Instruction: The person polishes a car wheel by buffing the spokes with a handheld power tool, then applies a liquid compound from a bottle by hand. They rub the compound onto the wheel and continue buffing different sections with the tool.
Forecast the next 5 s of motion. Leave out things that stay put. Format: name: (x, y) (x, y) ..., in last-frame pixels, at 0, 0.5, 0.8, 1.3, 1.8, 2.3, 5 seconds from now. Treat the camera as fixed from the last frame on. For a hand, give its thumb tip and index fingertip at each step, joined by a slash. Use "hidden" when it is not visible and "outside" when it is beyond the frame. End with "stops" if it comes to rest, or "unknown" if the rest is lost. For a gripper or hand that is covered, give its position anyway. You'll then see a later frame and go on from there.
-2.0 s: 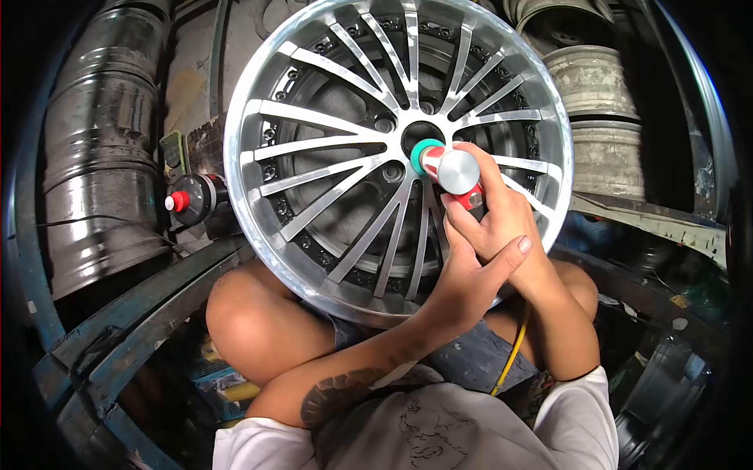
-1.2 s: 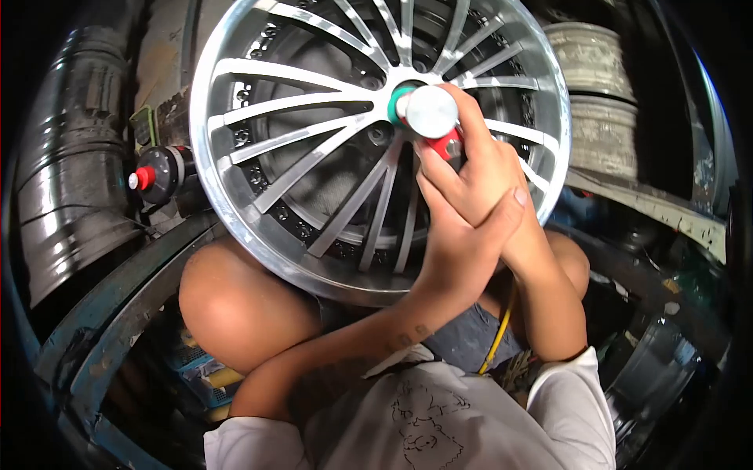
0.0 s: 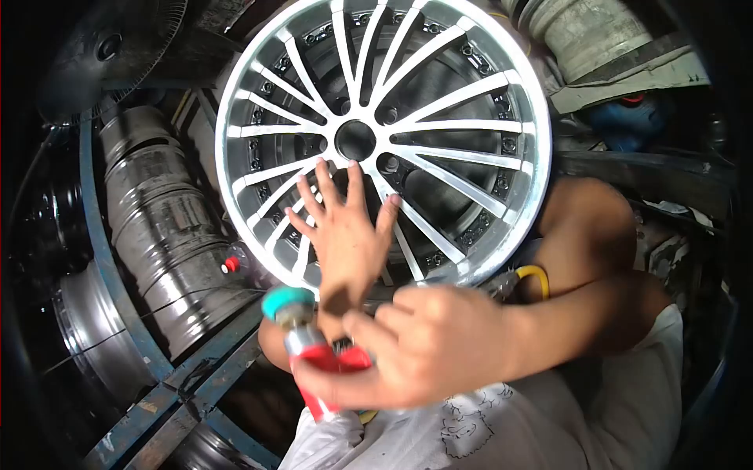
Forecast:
red pneumatic polisher with teal foam pad: (324, 367) (344, 405) (333, 392) (326, 376) (327, 368) (310, 362) hidden
left hand: (392, 200)/(348, 166) (384, 197)/(343, 166) (398, 198)/(359, 167) (377, 196)/(343, 168) (360, 194)/(335, 166) (371, 197)/(348, 168) unknown
right hand: (353, 363)/(308, 359) (380, 406)/(316, 416) (356, 402)/(307, 394) (346, 389)/(297, 368) (362, 368)/(313, 355) (342, 368)/(302, 342) unknown

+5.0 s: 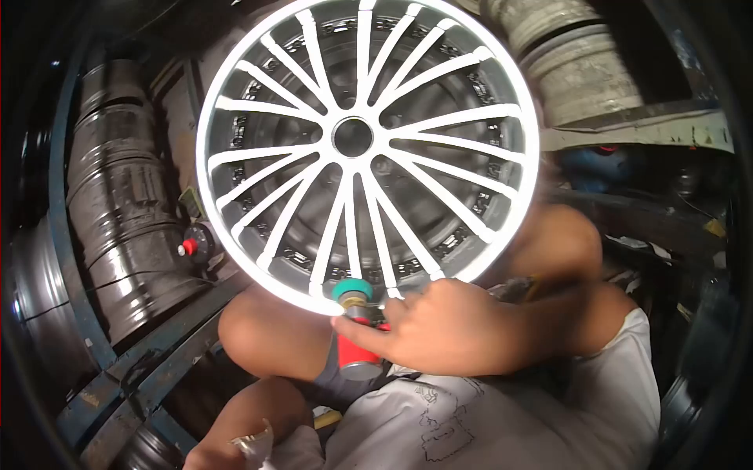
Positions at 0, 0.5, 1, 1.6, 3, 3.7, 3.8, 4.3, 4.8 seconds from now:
red pneumatic polisher with teal foam pad: hidden hidden (381, 340) (392, 349) (381, 340) (375, 333) (376, 332) (382, 335) (395, 328)

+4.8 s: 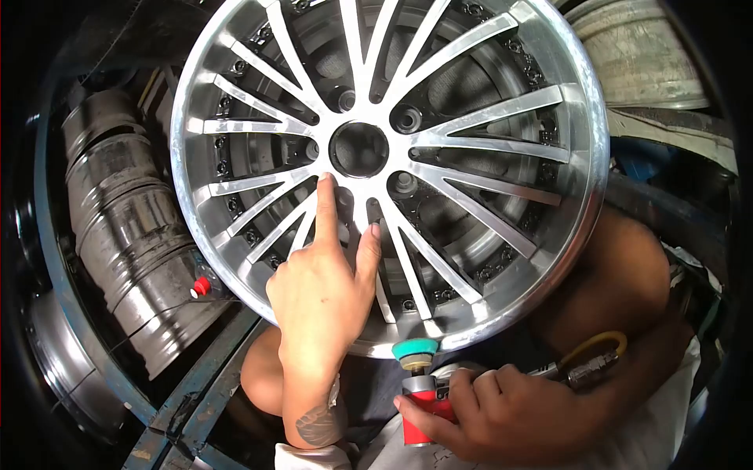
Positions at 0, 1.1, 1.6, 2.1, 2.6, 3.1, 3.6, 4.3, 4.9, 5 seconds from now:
red pneumatic polisher with teal foam pad: (428, 408) (413, 398) (419, 398) (417, 406) (420, 405) (413, 413) (417, 432) (505, 375) (505, 370) (504, 369)
left hand: (376, 234)/(320, 186) (419, 255)/(344, 198) (434, 246)/(356, 195) (463, 284)/(406, 223) (452, 278)/(379, 219) (438, 260)/(384, 211) (531, 389)/(537, 362) (553, 444)/(555, 355) (551, 450)/(544, 356) (551, 448)/(543, 355)
right hand: (454, 419)/(411, 393) (455, 408)/(403, 383) (459, 402)/(407, 383) (450, 402)/(409, 392) (452, 411)/(407, 397) (447, 419)/(403, 402) (467, 425)/(421, 411) (443, 442)/(424, 429) (424, 445)/(403, 422) (423, 447)/(402, 422)

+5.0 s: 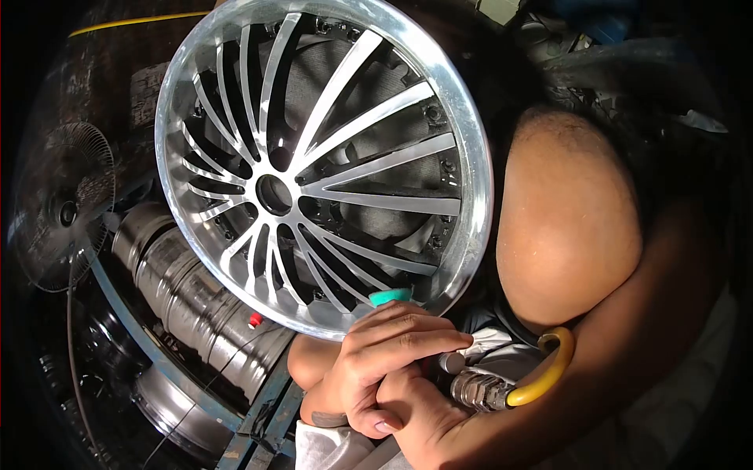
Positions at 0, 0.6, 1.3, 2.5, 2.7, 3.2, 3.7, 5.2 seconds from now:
red pneumatic polisher with teal foam pad: (402, 352) (404, 351) (375, 363) (315, 346) (312, 346) (327, 344) (318, 347) (341, 343)
left hand: (391, 450)/(457, 335) (400, 440)/(459, 332) (426, 419)/(468, 345) (317, 405)/(334, 374) (309, 408)/(331, 378) (289, 425)/(272, 422) (300, 450)/outside (328, 426)/(341, 449)
right hand: (340, 417)/(321, 394) (320, 415)/(300, 386) (420, 393)/(374, 372) (360, 372)/(319, 341) (359, 376)/(317, 341) (351, 382)/(312, 340) (351, 403)/(309, 357) (370, 375)/(338, 341)

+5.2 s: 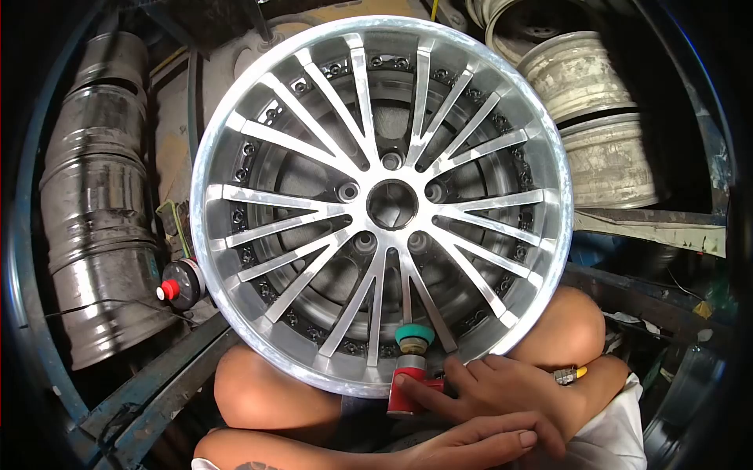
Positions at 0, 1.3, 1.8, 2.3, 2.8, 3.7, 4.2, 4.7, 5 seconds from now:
left hand: (521, 431)/(521, 454) (516, 430)/(496, 469) (516, 436)/outside (519, 440)/(504, 469) (513, 440)/(504, 467) (519, 441)/(514, 458) (514, 440)/(513, 453) (518, 446)/(521, 454) (523, 452)/(527, 458)

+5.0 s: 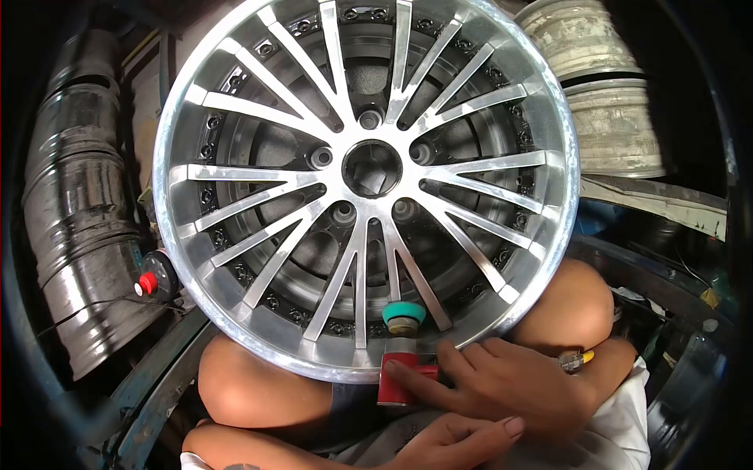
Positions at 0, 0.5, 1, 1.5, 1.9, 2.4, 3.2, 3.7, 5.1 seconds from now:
red pneumatic polisher with teal foam pad: (405, 370) (401, 370) (403, 371) (405, 370) (411, 370) (426, 356) (494, 197) (395, 224) (507, 171)
left hand: (524, 458)/(528, 463) (513, 456)/(522, 457) (516, 456)/(527, 452) (518, 451)/(532, 444) (471, 431)/(485, 408) (393, 266)/(375, 204) (392, 260)/(354, 190) (479, 284)/(431, 230) (411, 260)/(354, 202)
right hand: (452, 399)/(392, 371) (451, 401)/(389, 371) (452, 404)/(392, 374) (455, 402)/(392, 368) (451, 400)/(399, 367) (465, 385)/(422, 353) (504, 276)/(503, 175) (415, 283)/(403, 182) (508, 225)/(504, 152)

